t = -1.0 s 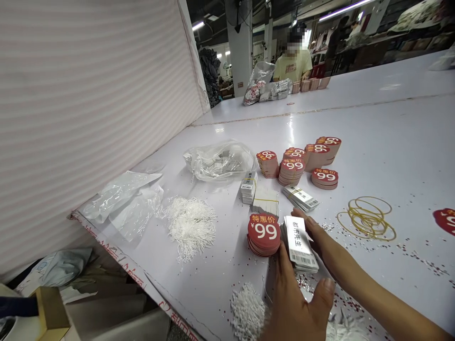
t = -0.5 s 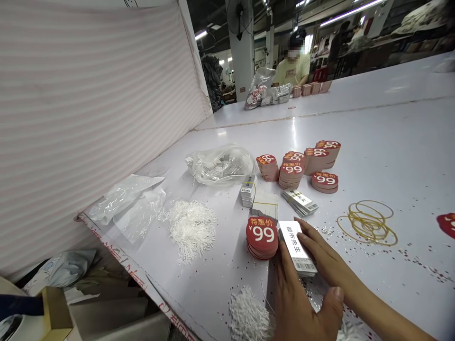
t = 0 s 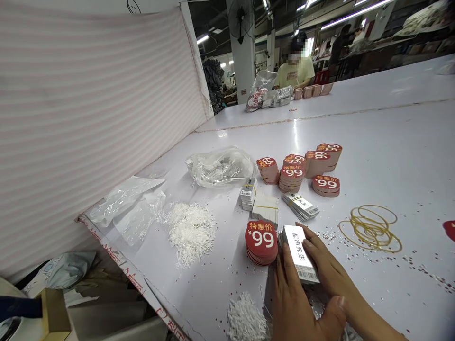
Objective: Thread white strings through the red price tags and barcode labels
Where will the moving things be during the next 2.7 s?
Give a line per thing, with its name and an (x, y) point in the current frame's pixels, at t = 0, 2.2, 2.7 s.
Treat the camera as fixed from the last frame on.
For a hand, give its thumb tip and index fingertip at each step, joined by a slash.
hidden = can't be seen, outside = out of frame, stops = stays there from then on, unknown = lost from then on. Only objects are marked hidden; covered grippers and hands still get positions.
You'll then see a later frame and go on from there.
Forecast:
left hand: (344, 299)/(285, 245) (255, 229)/(253, 227) (254, 230)/(251, 220)
right hand: (302, 236)/(294, 224) (313, 240)/(331, 258) (299, 241)/(324, 260)

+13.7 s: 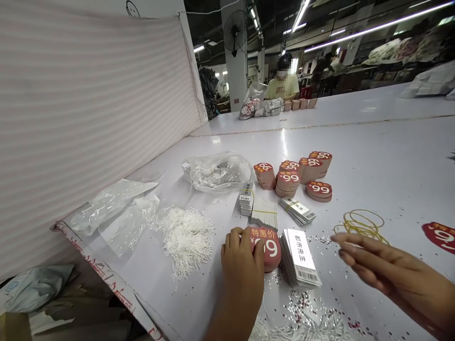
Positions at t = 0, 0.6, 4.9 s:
red 99 price tag: (264, 244) (264, 244) outside
left hand: (253, 241)/(253, 230) (253, 240)/(252, 225) outside
right hand: (344, 240)/(332, 238) (292, 238)/(318, 254) (369, 335)/(352, 332)

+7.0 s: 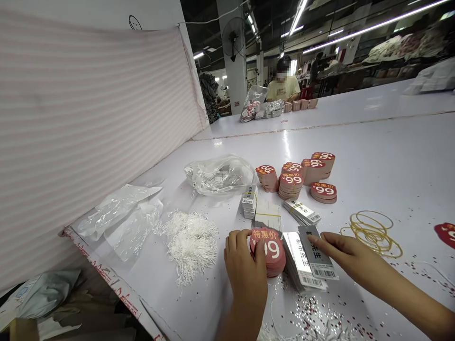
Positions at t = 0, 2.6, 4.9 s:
red 99 price tag: hidden (278, 249) (266, 250)
right hand: (305, 235)/(330, 256) outside (377, 239)/(354, 240)

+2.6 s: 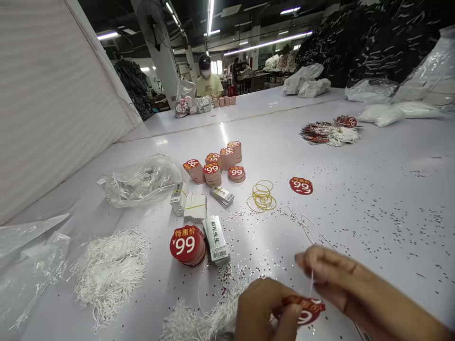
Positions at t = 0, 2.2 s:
right hand: (307, 257)/(314, 275) (245, 206)/(242, 209)

